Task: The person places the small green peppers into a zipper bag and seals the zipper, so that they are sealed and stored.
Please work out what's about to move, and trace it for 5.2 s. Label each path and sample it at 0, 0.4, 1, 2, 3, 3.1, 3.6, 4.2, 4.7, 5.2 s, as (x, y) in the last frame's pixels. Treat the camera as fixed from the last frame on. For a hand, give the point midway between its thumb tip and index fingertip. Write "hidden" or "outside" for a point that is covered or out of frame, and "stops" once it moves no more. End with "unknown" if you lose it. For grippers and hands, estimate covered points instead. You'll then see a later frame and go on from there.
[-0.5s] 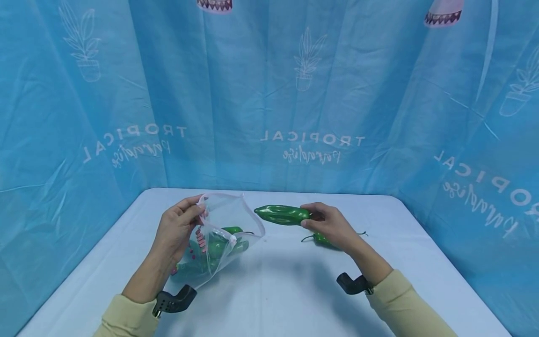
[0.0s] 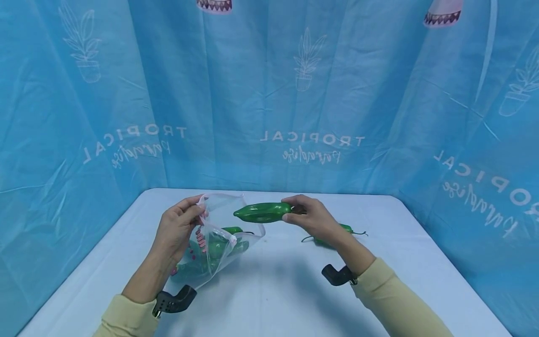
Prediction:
small green pepper: (263, 213) (252, 212) (237, 218) (227, 234) hidden hidden hidden hidden hidden hidden
right hand: (276, 210) (265, 207) (249, 211) (231, 219) (260, 218) (265, 218) (290, 220) (311, 224) (327, 226) (335, 232)

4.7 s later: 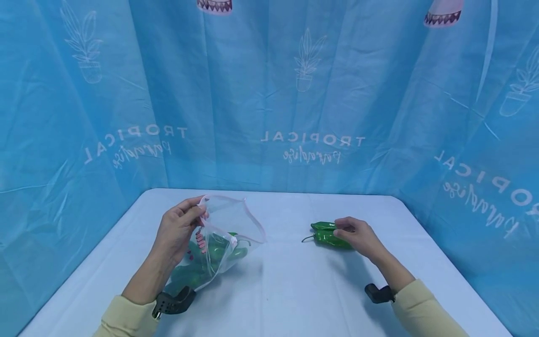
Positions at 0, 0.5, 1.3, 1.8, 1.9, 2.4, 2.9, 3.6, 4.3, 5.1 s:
small green pepper: (334, 241) (334, 241) (334, 239) (334, 239) (334, 239) (334, 240) (334, 242) (331, 237) (326, 231) (319, 224)
right hand: (327, 226) (335, 232) (339, 238) (339, 241) (339, 242) (339, 243) (339, 245) (335, 241) (331, 234) (326, 226)

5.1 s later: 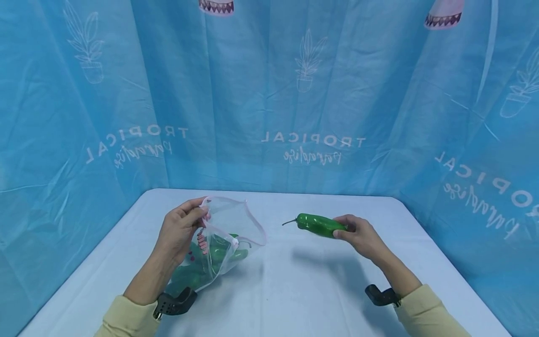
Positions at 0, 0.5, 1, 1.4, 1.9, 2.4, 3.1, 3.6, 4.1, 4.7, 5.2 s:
small green pepper: (321, 225) (315, 222) (307, 219) (299, 216) (286, 214) (274, 214) (256, 217) (247, 219) (241, 223) (233, 225) hidden
right hand: (326, 227) (321, 223) (313, 219) (305, 217) (293, 214) (282, 213) (262, 214) (253, 216) (245, 220) (235, 221) (245, 218)

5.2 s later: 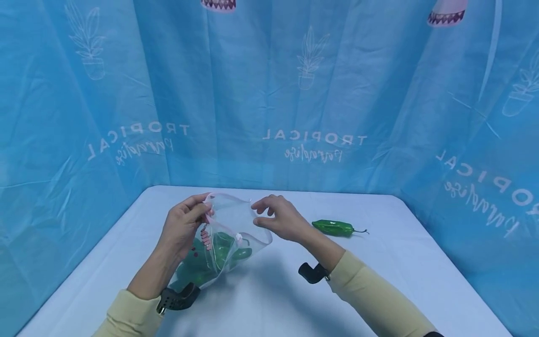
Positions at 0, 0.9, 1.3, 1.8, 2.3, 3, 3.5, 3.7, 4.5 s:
right hand: (247, 215) (287, 209) (301, 211) (317, 212) (328, 214) (335, 219) (336, 223) (337, 224) (342, 231)

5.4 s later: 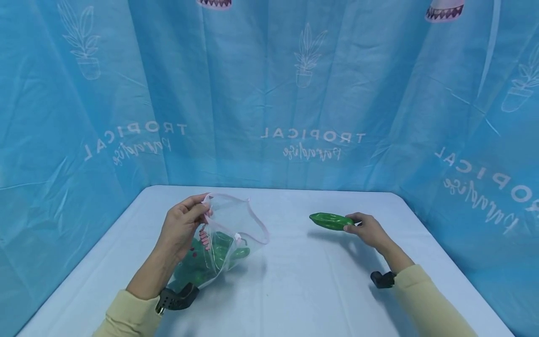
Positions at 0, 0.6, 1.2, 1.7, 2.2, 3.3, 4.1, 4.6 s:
small green pepper: (332, 221) (316, 212) (303, 210) (288, 209) (275, 209) (248, 215) (237, 217) hidden
right hand: (338, 222) (323, 213) (312, 211) (297, 208) (284, 208) (259, 212) (244, 215) (239, 211)

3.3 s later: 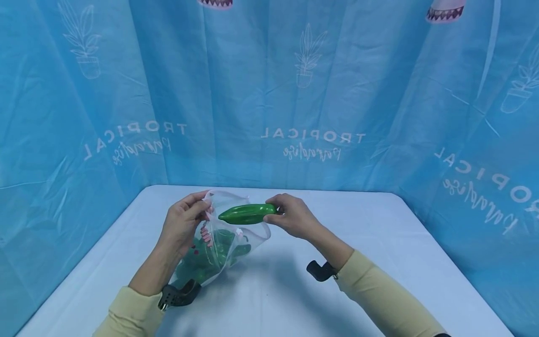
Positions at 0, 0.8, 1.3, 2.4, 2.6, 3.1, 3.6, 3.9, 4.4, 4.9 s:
clear zipper bag: (216, 240) (217, 240) (216, 240) (216, 237) (215, 238) (216, 240) (213, 242) (205, 248) (195, 259) (195, 264)
left hand: (206, 196) (207, 195) (202, 194) (200, 190) (200, 191) (204, 195) (202, 198) (205, 203) (223, 214) (229, 225)
right hand: (259, 212) (244, 214) (240, 211) (265, 228) (263, 229) (253, 229) (255, 219) (265, 220) (274, 227) (277, 235)

